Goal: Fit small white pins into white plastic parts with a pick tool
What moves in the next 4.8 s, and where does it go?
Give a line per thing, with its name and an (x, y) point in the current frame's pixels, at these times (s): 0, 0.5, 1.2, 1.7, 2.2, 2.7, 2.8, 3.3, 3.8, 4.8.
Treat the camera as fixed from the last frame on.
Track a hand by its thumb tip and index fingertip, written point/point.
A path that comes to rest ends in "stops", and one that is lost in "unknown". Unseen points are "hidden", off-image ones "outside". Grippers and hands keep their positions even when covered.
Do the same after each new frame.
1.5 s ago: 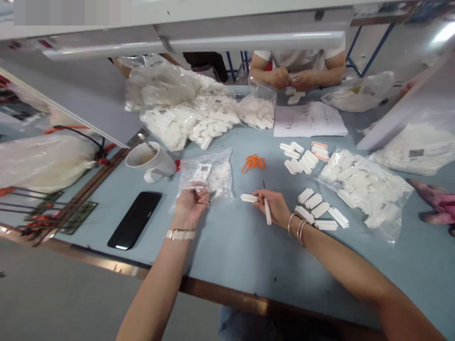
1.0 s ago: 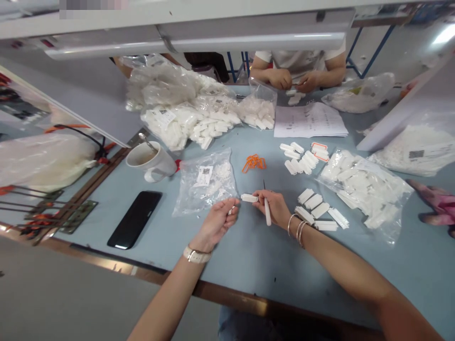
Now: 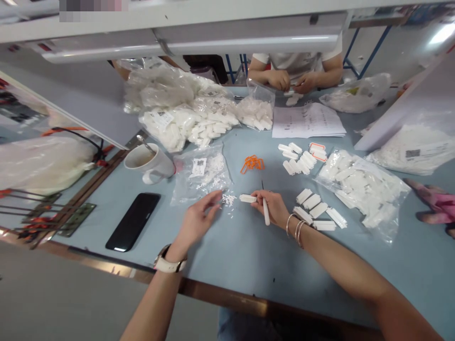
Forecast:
left hand: (219, 205)/(220, 192) (206, 212)/(209, 213) (219, 191)/(224, 187) (221, 192)/(224, 195) (241, 197)/(244, 199) (242, 198)/(244, 200) (241, 198)/(244, 197) (242, 200)/(244, 191) (232, 205)/(232, 208) (235, 204)/(236, 210)

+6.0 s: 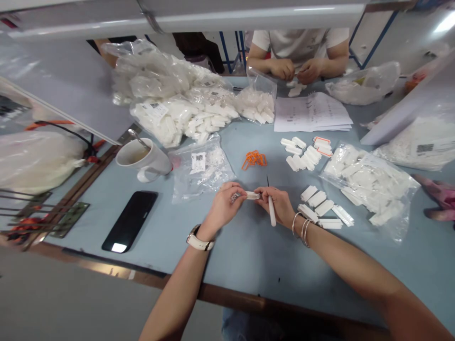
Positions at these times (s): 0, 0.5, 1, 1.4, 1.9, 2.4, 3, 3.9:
left hand: (244, 195)/(246, 197) (244, 195)/(245, 192) (245, 196)/(243, 190) (234, 217)/(235, 220) (233, 210)/(232, 215) (233, 204)/(234, 212) (232, 198)/(236, 200) (245, 196)/(247, 197)

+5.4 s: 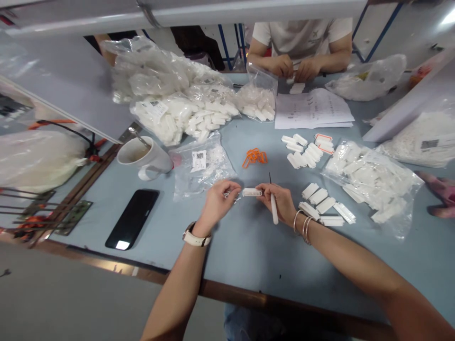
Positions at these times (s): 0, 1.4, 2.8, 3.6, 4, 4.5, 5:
left hand: (239, 188)/(240, 190) (251, 193)/(254, 193) (239, 199)/(241, 204) (252, 194)/(255, 194) (250, 193)/(254, 193) (251, 196)/(253, 187) (238, 185)/(240, 187)

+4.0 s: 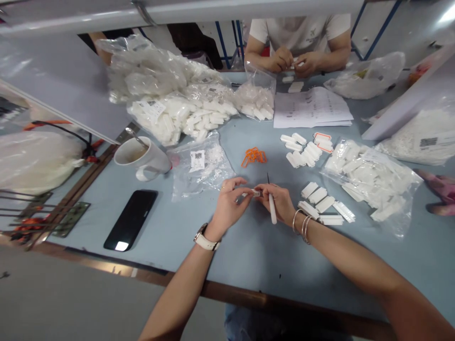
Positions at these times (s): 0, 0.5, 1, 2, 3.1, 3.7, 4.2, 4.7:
left hand: (249, 193)/(253, 193) (250, 196)/(252, 187) (237, 185)/(239, 187) (241, 189)/(242, 190) (251, 197)/(252, 189) (236, 193)/(237, 195) (235, 191)/(239, 194) (252, 196)/(256, 198)

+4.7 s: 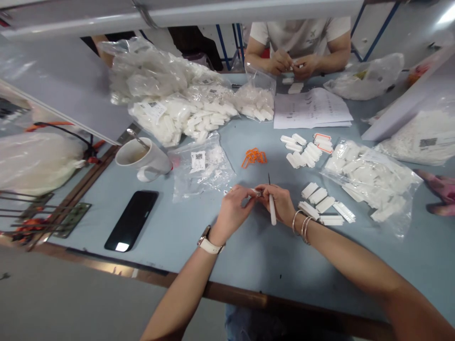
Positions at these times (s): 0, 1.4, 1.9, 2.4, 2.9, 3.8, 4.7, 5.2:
white-handled pick tool: (272, 206) (269, 215) (270, 210) stops
left hand: (253, 197)/(257, 198) (255, 199)/(250, 186) (222, 185)/(225, 186) (225, 192)/(227, 196) (238, 190)/(242, 189) (254, 197)/(258, 195) (237, 186)/(238, 188) (218, 191)/(221, 195)
right hand: (259, 196)/(262, 203) (263, 201)/(262, 213) (260, 197)/(254, 202) (259, 197)/(253, 199) (259, 196)/(261, 204) (261, 197)/(263, 205) (257, 198)/(254, 203) (257, 198)/(260, 205)

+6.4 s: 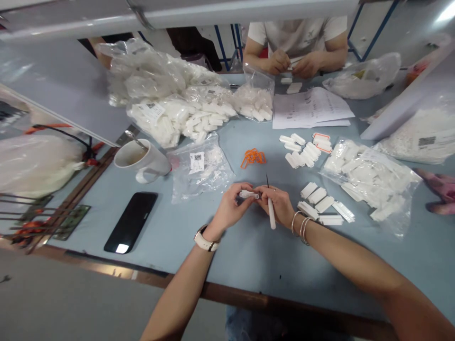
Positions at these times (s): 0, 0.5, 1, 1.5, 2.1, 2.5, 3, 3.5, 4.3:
white-handled pick tool: (271, 209) (272, 210) (280, 195) (286, 192) (284, 191) (283, 189) (280, 193) (283, 192) (285, 193)
right hand: (256, 198)/(261, 206) (259, 197)/(262, 207) (270, 184)/(266, 181) (273, 188)/(265, 200) (267, 187)/(263, 199) (267, 184)/(262, 197) (265, 187)/(261, 199) (267, 186)/(264, 200) (270, 185)/(265, 199)

